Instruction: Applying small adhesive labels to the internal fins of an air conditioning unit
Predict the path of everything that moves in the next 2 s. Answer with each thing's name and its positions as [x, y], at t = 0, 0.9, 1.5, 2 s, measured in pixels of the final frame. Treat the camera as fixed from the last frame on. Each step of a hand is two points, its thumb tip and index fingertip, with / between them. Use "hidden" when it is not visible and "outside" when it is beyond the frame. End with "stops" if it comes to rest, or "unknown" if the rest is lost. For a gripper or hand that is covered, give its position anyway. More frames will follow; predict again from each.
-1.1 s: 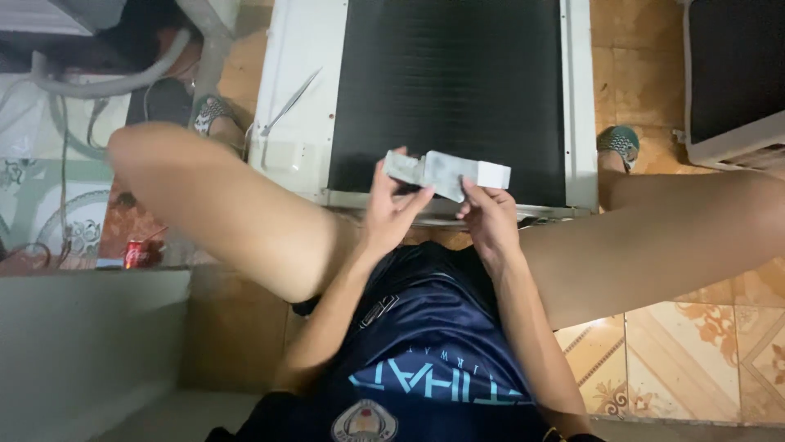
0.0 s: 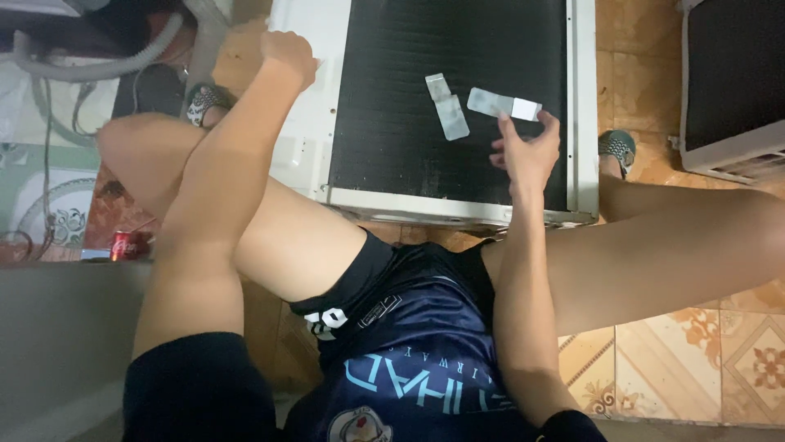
metal tweezers: hidden [440, 94] [560, 74] hidden
left hand: [312, 57]/[291, 60] [433, 83]/[432, 80] [423, 138]/[435, 97] [406, 128]/[415, 89]
right hand: [503, 113]/[540, 113] [456, 128]/[465, 94] [552, 38]/[551, 90] [559, 115]/[579, 147]

